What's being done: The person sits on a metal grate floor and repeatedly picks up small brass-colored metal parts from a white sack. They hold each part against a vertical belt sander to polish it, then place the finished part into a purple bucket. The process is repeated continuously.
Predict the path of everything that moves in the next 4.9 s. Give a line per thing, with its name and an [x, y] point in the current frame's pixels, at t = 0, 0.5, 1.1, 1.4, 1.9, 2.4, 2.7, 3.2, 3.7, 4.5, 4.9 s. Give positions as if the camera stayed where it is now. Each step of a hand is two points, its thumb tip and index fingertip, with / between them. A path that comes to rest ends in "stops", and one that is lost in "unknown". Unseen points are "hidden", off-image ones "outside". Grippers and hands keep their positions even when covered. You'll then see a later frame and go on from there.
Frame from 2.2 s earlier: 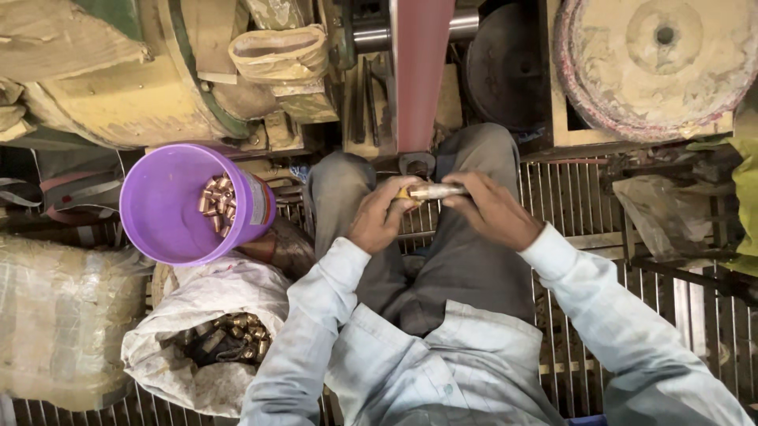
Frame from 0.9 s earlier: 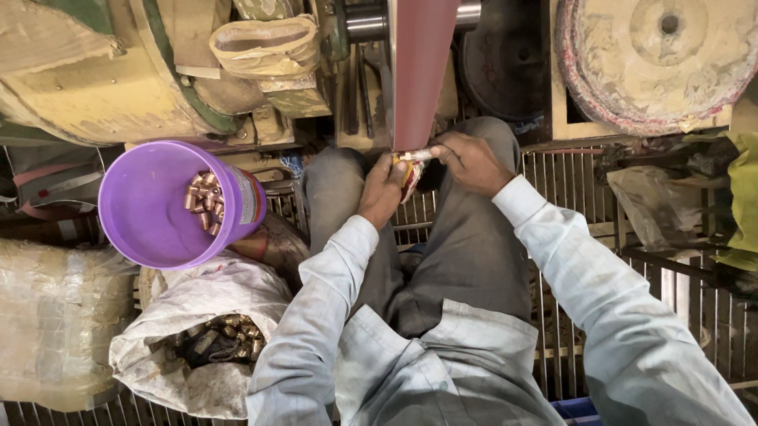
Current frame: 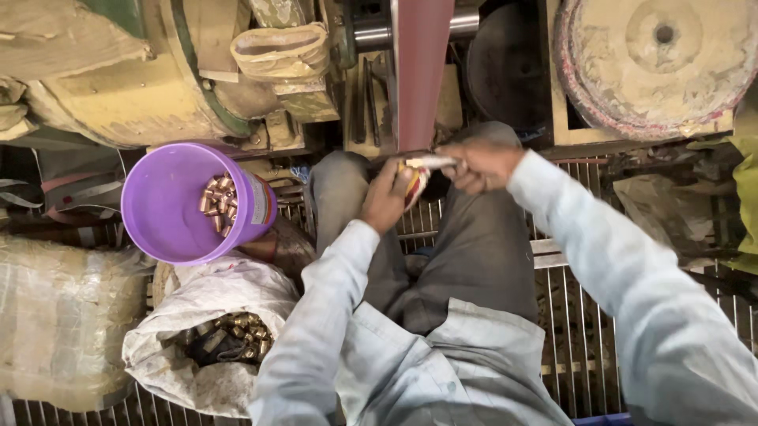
tape-wrapped holder stick: [438, 162] [390, 277] [354, 292] [344, 288] [354, 269] [350, 315] [334, 331] [365, 329] [384, 324] [405, 298] [410, 297]
small brass fitting: [415, 163] [369, 269] [328, 290] [313, 288] hidden hidden hidden hidden hidden hidden hidden
small brass fitting: hidden hidden hidden hidden hidden hidden hidden hidden [305, 315] [387, 300] [392, 297]
yellow and red backing pad: [413, 185] [349, 274] [325, 311] hidden hidden hidden hidden hidden [285, 342] hidden hidden
left hand: [409, 170]/[409, 162] [370, 264]/[376, 256] [314, 289]/[331, 282] [321, 267]/[329, 284] [151, 223]/[174, 234] [220, 304]/[222, 311] [269, 321]/[258, 315] [270, 325]/[262, 323] [306, 329]/[295, 309] [388, 308]/[383, 286] [392, 308]/[385, 288]
right hand: [442, 150]/[451, 174] [398, 288]/[402, 281] [351, 311]/[364, 305] [341, 303]/[358, 288] [351, 287]/[363, 274] [349, 333]/[342, 309] [339, 340]/[324, 311] [364, 347]/[352, 318] [387, 345]/[368, 318] [420, 318]/[408, 290] [409, 312]/[409, 287]

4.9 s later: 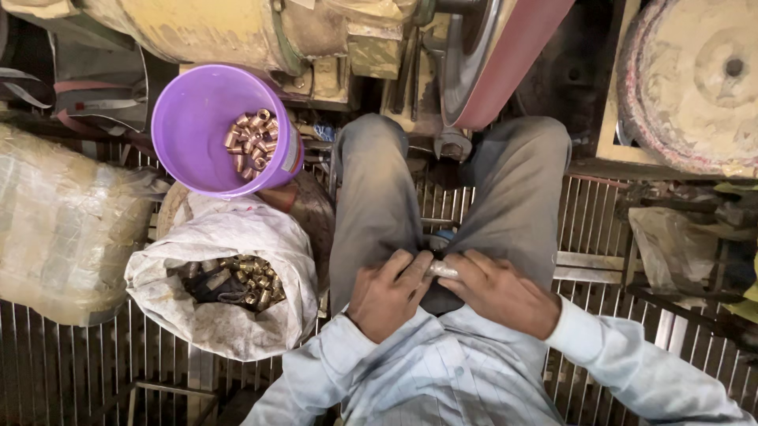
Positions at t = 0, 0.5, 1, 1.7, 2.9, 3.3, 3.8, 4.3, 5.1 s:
tape-wrapped holder stick: [448, 271] [439, 257] [431, 273] [427, 263] [482, 253] [489, 231] [488, 161] [484, 140] [486, 136]
small brass fitting: [432, 267] [419, 251] [415, 270] hidden [457, 247] [462, 228] [464, 160] [463, 137] [463, 134]
yellow and red backing pad: hidden [388, 273] [412, 256] [421, 247] [427, 237] [440, 228] [446, 167] [450, 147] [451, 145]
left hand: [431, 278]/[430, 256] [409, 269]/[406, 235] [401, 247]/[406, 243] [410, 236]/[414, 239] [429, 241]/[427, 221] [457, 239]/[460, 212] [461, 169]/[466, 162] [464, 144]/[468, 149] [464, 144]/[468, 146]
right hand: [444, 286]/[448, 262] [438, 273]/[441, 249] [435, 293]/[437, 268] [426, 278]/[438, 257] [481, 264]/[475, 254] [490, 242]/[484, 230] [489, 170]/[491, 148] [488, 145]/[490, 128] [493, 142]/[495, 125]

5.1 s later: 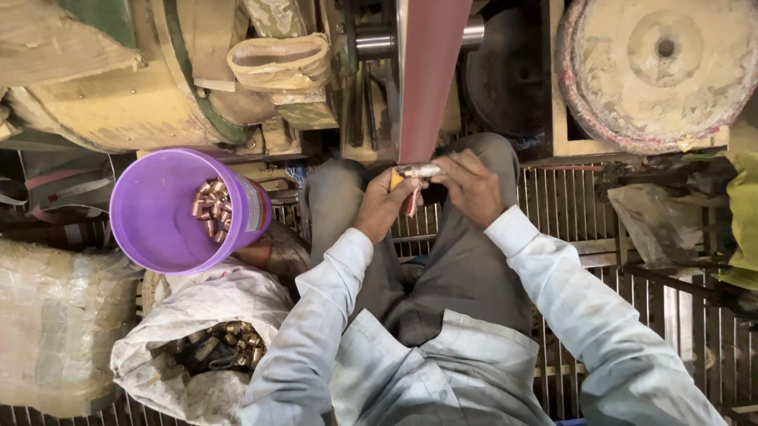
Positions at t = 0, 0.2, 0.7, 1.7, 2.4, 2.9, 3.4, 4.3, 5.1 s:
tape-wrapped holder stick: [430, 170] [429, 171] [429, 171] [438, 213] [428, 173] [422, 169] stops
small brass fitting: [409, 172] [409, 172] [409, 173] [413, 214] [407, 174] stops
yellow and red backing pad: [402, 183] [401, 184] [400, 184] [397, 220] [399, 186] stops
left hand: [413, 180]/[419, 180] [412, 179]/[420, 181] [411, 177]/[417, 179] [413, 224]/[415, 198] [413, 183]/[417, 181] [411, 174]/[416, 179] [410, 174]/[416, 178] [408, 178]/[414, 177] [411, 182]/[417, 180]
right hand: [438, 174]/[435, 159] [438, 176]/[434, 160] [433, 177]/[428, 162] [451, 229]/[448, 203] [433, 179]/[433, 164] [430, 166]/[431, 164] [428, 164]/[435, 175] [427, 172]/[426, 158] [431, 177]/[429, 162]

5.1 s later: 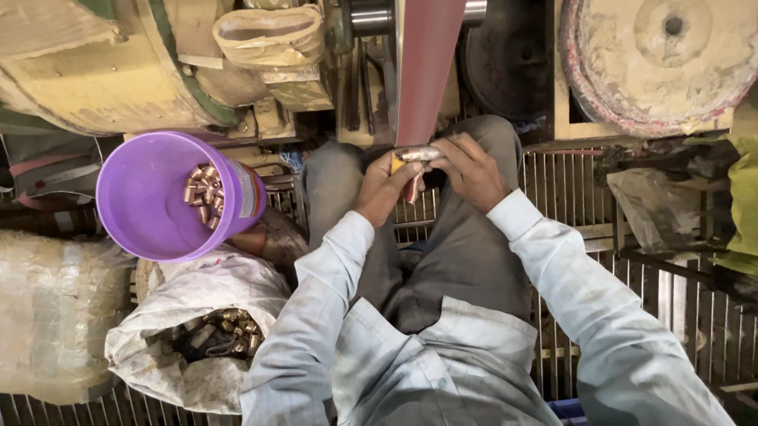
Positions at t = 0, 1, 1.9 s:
right hand: [438, 160]/[436, 143] [432, 144]/[436, 156] [441, 164]/[438, 145]

